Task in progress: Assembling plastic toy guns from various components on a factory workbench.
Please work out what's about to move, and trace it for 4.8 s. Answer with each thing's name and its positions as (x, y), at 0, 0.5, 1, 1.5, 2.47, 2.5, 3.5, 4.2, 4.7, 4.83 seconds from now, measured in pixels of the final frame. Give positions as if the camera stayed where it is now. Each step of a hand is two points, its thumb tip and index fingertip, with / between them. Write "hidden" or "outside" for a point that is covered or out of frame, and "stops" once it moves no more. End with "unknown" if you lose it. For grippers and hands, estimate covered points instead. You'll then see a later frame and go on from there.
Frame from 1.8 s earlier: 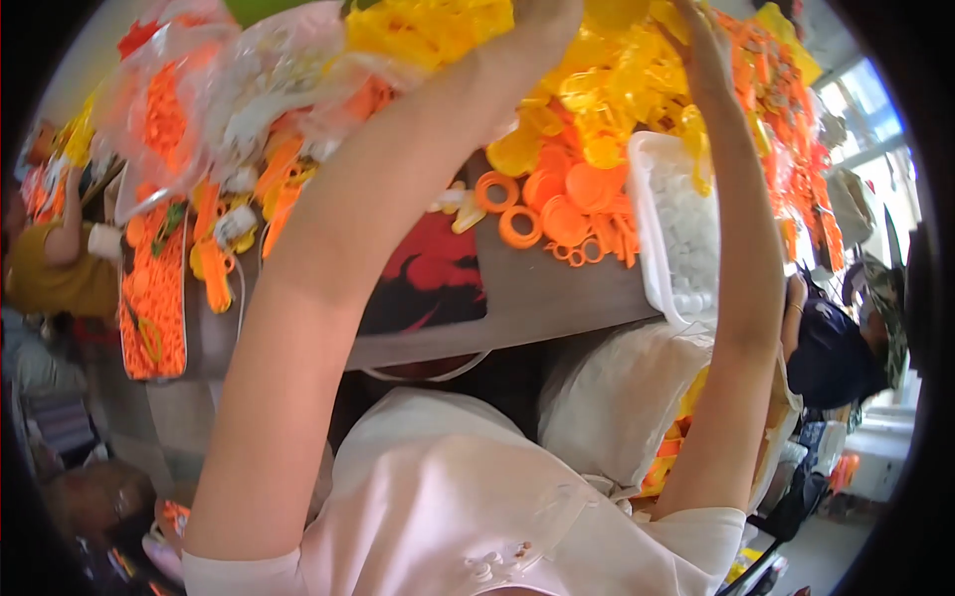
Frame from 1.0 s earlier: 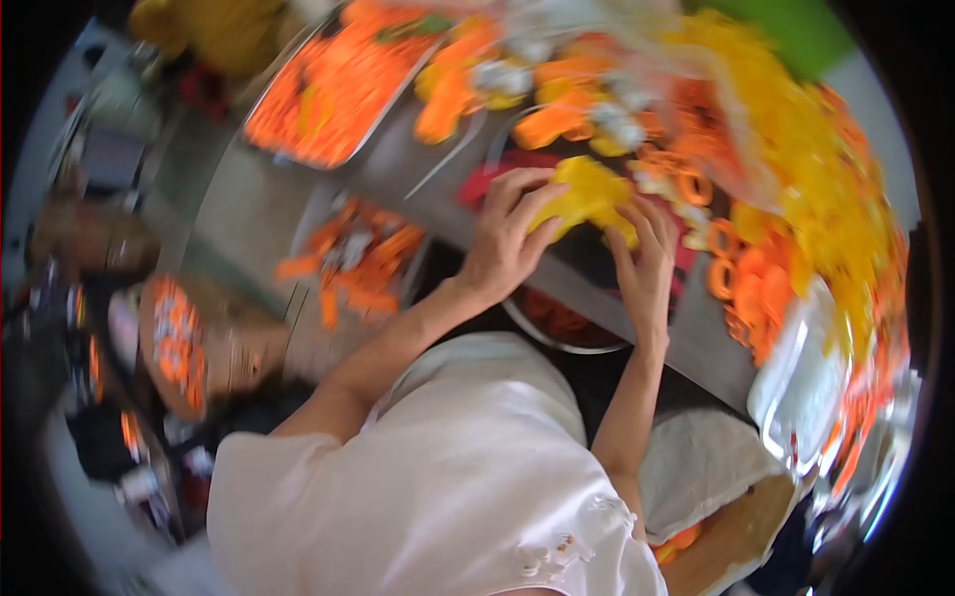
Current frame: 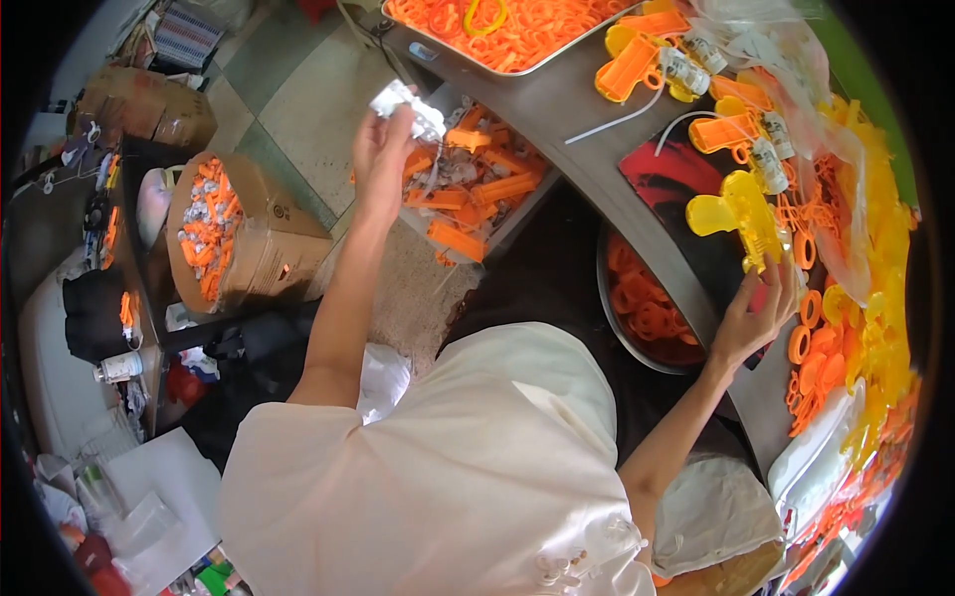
yellow toy gun shell half: (745, 216) (746, 218) (746, 218) (736, 221) (756, 244) (756, 245) (742, 229) (740, 235) stops
white motor mechanism with tube: (409, 112) (601, 186) (772, 381) (763, 313) (742, 313) (742, 312) (710, 278) stops
orange battery holder grip: (422, 161) (615, 252) (700, 321) (789, 353) (789, 353) (789, 353) (768, 323) (775, 323) (731, 252) (719, 242)
left hand: (413, 109)/(410, 98) (609, 188)/(581, 140) (674, 286)/(685, 261) (729, 205)/(747, 181) (745, 228)/(764, 217) (745, 229)/(764, 217) (725, 248)/(734, 233) (727, 243)/(732, 232) (737, 233)/(723, 234) (716, 251)/(711, 238)
right hand: (749, 265)/(766, 250) (616, 249)/(656, 226) (807, 368)/(790, 356) (754, 269)/(749, 270) (746, 280)/(748, 283) (745, 280)/(747, 282) (777, 309)/(789, 299) (782, 344)/(780, 344) (673, 296)/(686, 278) (682, 298)/(722, 293)

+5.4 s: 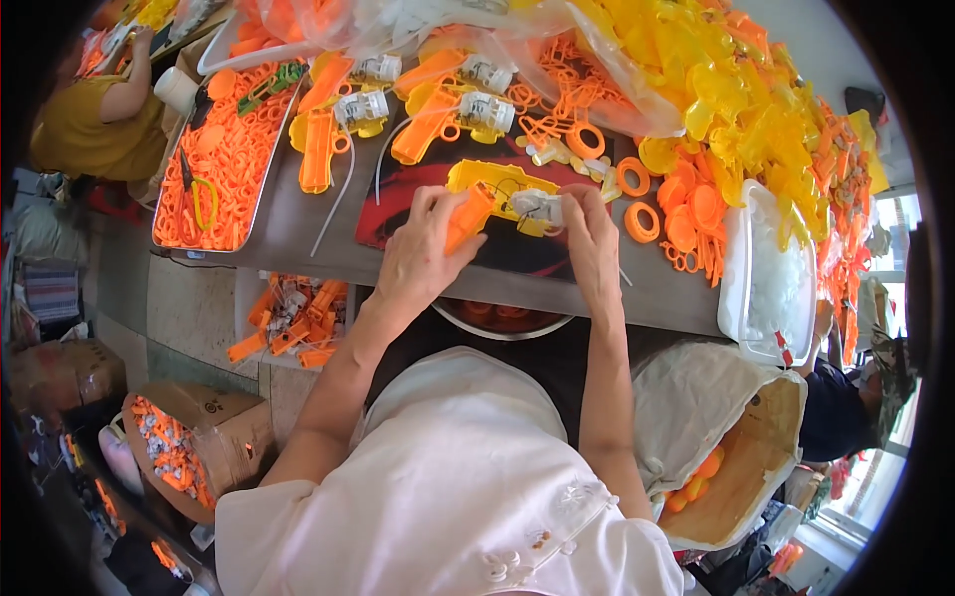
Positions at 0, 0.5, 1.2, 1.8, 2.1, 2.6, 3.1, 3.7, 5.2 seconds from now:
yellow toy gun shell half: (500, 188) (491, 176) (490, 181) (501, 186) (508, 191) (514, 200) (522, 209) (513, 204) (524, 195)
white motor mechanism with tube: (537, 209) (536, 198) (534, 197) (532, 195) (542, 203) (541, 187) (531, 178) (519, 170) (533, 167)
orange battery holder grip: (467, 218) (476, 200) (473, 200) (473, 194) (472, 187) (477, 185) (458, 222) (462, 229) (466, 217)
left hand: (467, 233)/(465, 194) (477, 217)/(477, 191) (475, 220)/(476, 195) (474, 211)/(476, 189) (484, 197)/(494, 170) (490, 202)/(505, 187) (513, 191)/(543, 157) (511, 189)/(522, 150) (520, 180)/(546, 150)
right hand: (561, 207)/(561, 199) (523, 190)/(520, 175) (516, 188)/(507, 171) (528, 196)/(529, 174) (554, 229)/(561, 183) (554, 200)/(558, 190) (553, 233)/(566, 211) (522, 208)/(530, 202) (524, 225)/(566, 158)

